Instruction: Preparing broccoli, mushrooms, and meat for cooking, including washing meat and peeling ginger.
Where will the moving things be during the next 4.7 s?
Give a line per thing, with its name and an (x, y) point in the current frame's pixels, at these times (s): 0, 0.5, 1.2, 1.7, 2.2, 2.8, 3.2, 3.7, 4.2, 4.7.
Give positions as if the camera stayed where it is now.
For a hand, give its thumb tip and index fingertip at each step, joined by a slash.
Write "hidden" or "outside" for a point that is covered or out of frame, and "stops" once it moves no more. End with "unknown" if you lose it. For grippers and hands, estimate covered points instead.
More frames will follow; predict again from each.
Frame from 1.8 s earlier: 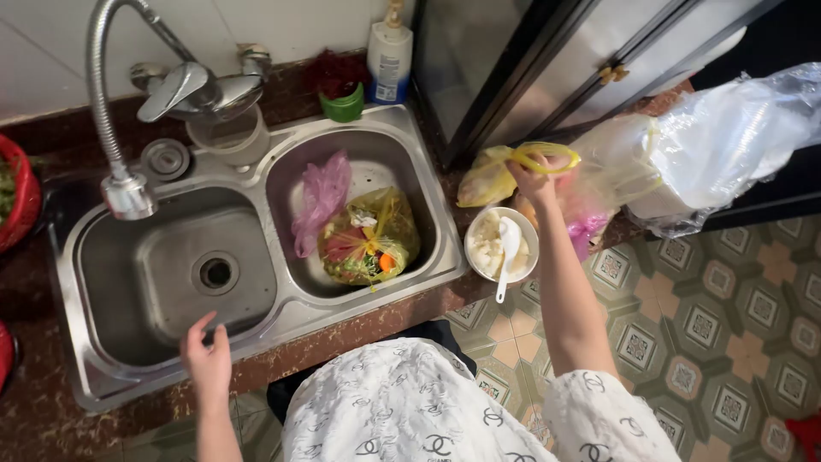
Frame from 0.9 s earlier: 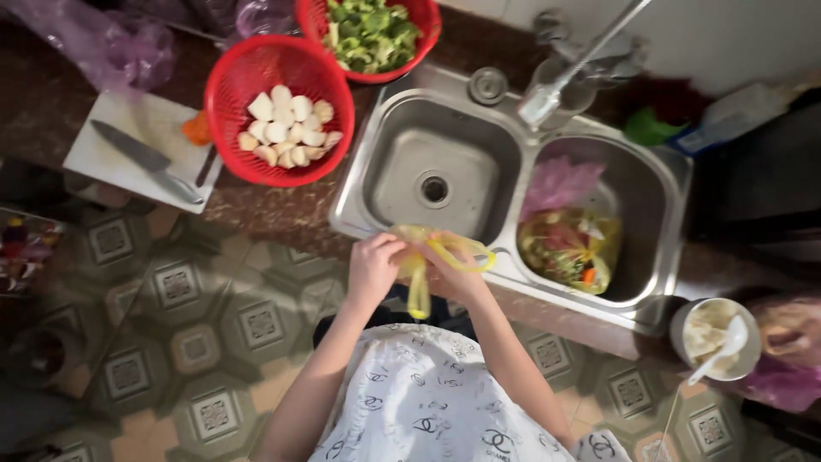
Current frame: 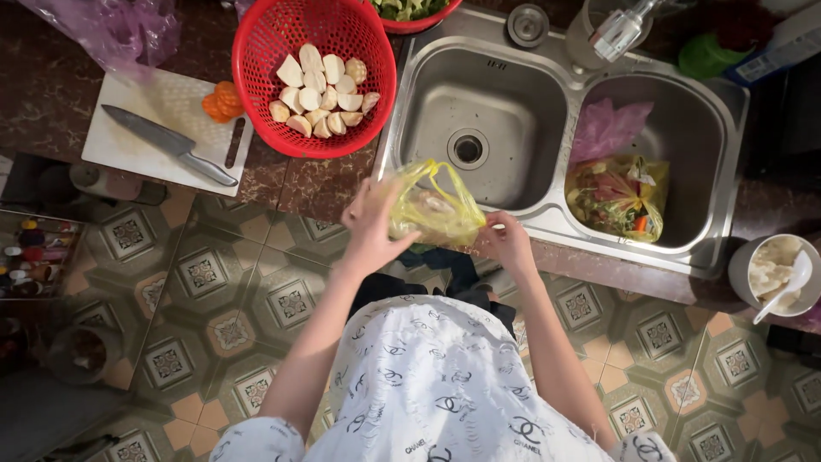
yellow plastic bag of meat: (434, 212) (432, 221) (416, 218) (407, 219) (413, 215) (414, 212) (407, 212) (422, 222) stops
left hand: (416, 234)/(400, 181) (391, 260)/(387, 251) (387, 274)/(357, 233) (373, 257)/(353, 248) (401, 221)/(385, 197) (383, 219)/(371, 192) (372, 231)/(348, 183) (388, 249)/(381, 199) (432, 236)/(437, 225) (418, 223)/(421, 218)
right hand: (484, 229)/(486, 221) (433, 245)/(426, 243) (407, 223)/(406, 192) (432, 202)/(425, 193) (445, 188)/(436, 184) (453, 178)/(435, 178) (420, 210)/(414, 199) (457, 249)/(433, 233) (440, 223)/(436, 214) (465, 218)/(469, 213)

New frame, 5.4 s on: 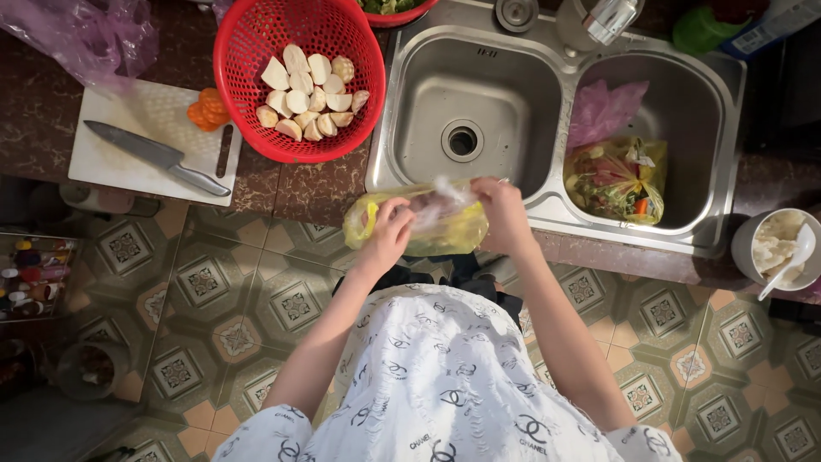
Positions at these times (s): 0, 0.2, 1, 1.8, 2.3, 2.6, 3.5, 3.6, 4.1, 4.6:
yellow plastic bag of meat: (421, 221) (422, 220) (426, 217) (418, 230) (349, 211) (318, 205) (323, 214) (320, 215) (314, 218) (311, 217)
left hand: (408, 228)/(411, 219) (397, 231)/(402, 226) (415, 208)/(411, 178) (375, 225)/(369, 207) (260, 171)/(251, 152) (231, 207)/(216, 174) (327, 226)/(335, 206) (338, 222)/(355, 207) (316, 250)/(324, 227) (229, 255)/(228, 213)
right hand: (480, 196)/(474, 188) (485, 208)/(481, 193) (482, 221)/(486, 201) (454, 238)/(465, 235) (404, 206)/(408, 204) (373, 206)/(381, 199) (359, 222)/(371, 216) (361, 226)/(372, 218) (378, 216)/(392, 193) (367, 189)/(373, 181)

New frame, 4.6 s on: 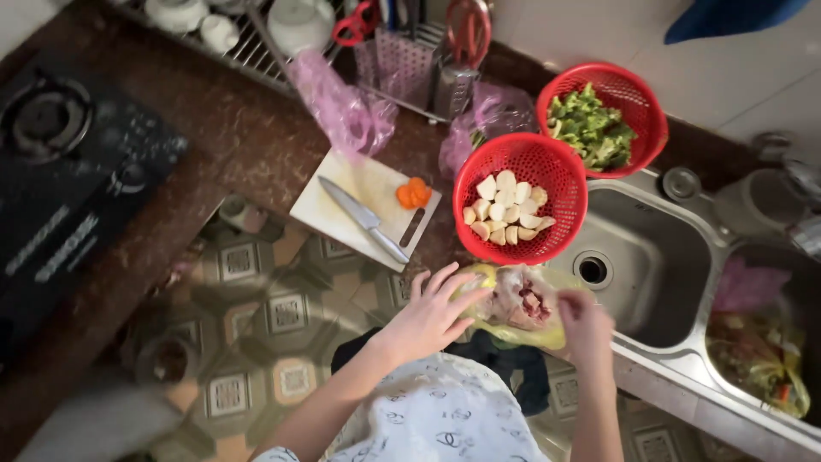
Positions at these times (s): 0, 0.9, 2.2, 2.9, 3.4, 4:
yellow plastic bag of meat: (516, 305) (503, 306) (497, 292) stops
flexible chrome faucet spout: (807, 236) (807, 236) (807, 236) (781, 238) (745, 187) (811, 226)
left hand: (470, 321)/(487, 287) (451, 308)/(442, 268) unknown
right hand: (564, 297)/(567, 290) (540, 302)/(549, 295) outside/(820, 193) (806, 210)/(812, 200) (778, 176)/(776, 172) outside

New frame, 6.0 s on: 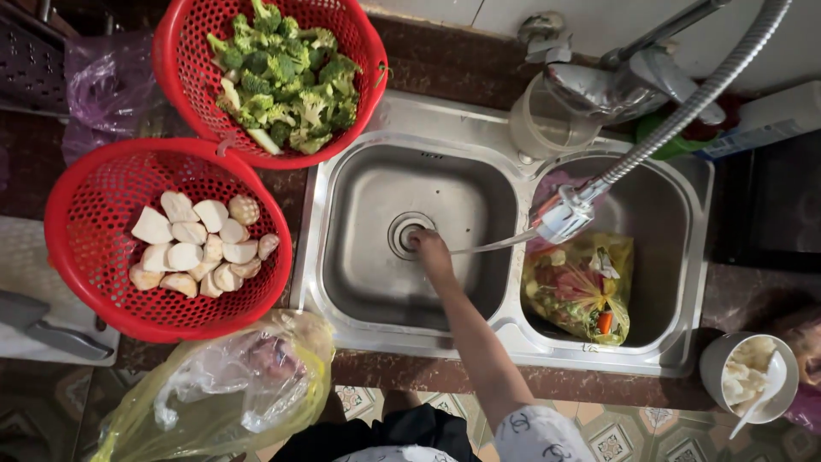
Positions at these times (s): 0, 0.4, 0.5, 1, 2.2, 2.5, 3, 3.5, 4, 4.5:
yellow plastic bag of meat: (228, 388) (228, 388) (228, 388) (242, 372) (251, 367) (257, 365) (261, 366) (262, 374) (254, 380) (247, 384)
handful of raw meat pieces: hidden hidden hidden hidden hidden hidden hidden (364, 299) (413, 264) (417, 259)
right hand: (413, 240)/(412, 236) (412, 252)/(407, 237) (411, 263)/(406, 247) (372, 296)/(377, 269) (284, 379)/(273, 368) (283, 364)/(269, 339) (272, 391)/(266, 381) (348, 348)/(350, 334) (411, 262)/(404, 266) (444, 259)/(443, 255)

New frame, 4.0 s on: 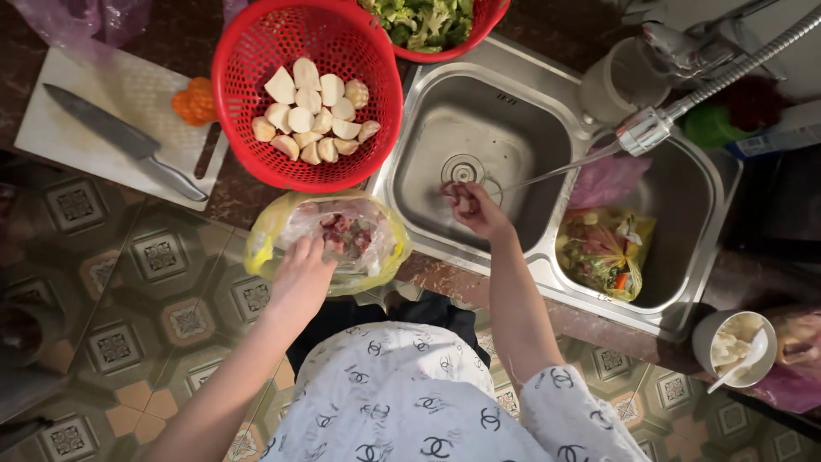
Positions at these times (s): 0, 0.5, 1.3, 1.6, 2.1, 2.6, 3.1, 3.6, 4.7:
yellow plastic bag of meat: (328, 240) (325, 239) (325, 238) (322, 233) (330, 235) (330, 247) (310, 248) (318, 252) (319, 250)
handful of raw meat pieces: (460, 198) (458, 200) (455, 213) (447, 206) stops
handful of raw meat pieces: hidden hidden hidden hidden hidden hidden hidden (341, 245) (467, 213)
left hand: (324, 276)/(330, 265) (333, 277)/(333, 257) (343, 276)/(341, 242) (341, 269)/(340, 240) (323, 254)/(329, 231) (325, 256)/(319, 238) (305, 281)/(309, 233) (311, 277)/(311, 246) (336, 280)/(336, 264)
right hand: (469, 186)/(461, 188) (492, 197)/(490, 196) (475, 196)/(479, 193) (460, 210)/(466, 197) (483, 203)/(491, 181) (417, 209)/(417, 197) (363, 247)/(358, 228) (349, 252)/(350, 245) (454, 213)/(462, 198)

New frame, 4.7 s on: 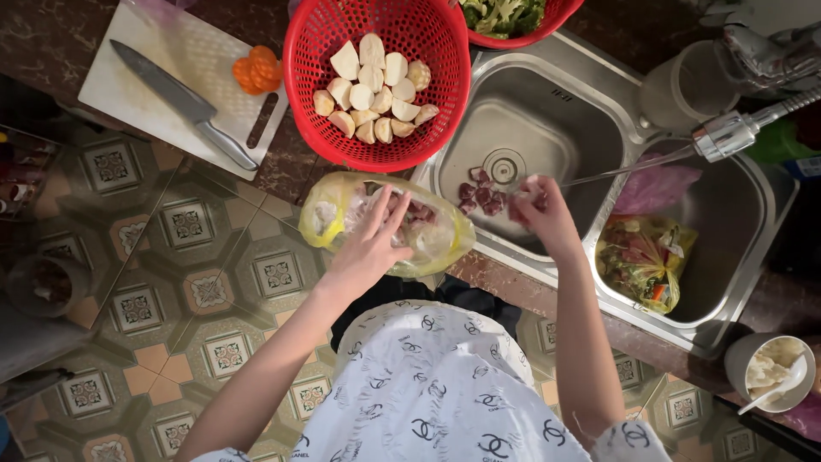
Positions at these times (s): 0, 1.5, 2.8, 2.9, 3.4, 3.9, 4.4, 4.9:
chrome faucet lever: (753, 54) (753, 54) (753, 54) (753, 54) (753, 54) (774, 63) (797, 73) outside
handful of raw meat pieces: (482, 195) (464, 200) (466, 175) stops
handful of raw meat pieces: (529, 200) (474, 189) (503, 184) (497, 180) stops
left hand: (401, 255)/(402, 239) (381, 260)/(403, 249) (384, 249)/(407, 241) (385, 245)/(405, 238) (370, 255)/(377, 246) (356, 254)/(354, 236) (365, 269)/(371, 248) (404, 318)/(422, 293)
right hand: (515, 199)/(523, 185) (466, 213)/(459, 188) (496, 197)/(493, 188) (504, 194)/(506, 188) (455, 210)/(452, 201) (431, 244)/(436, 189) (483, 225)/(482, 206) (808, 111)/outside

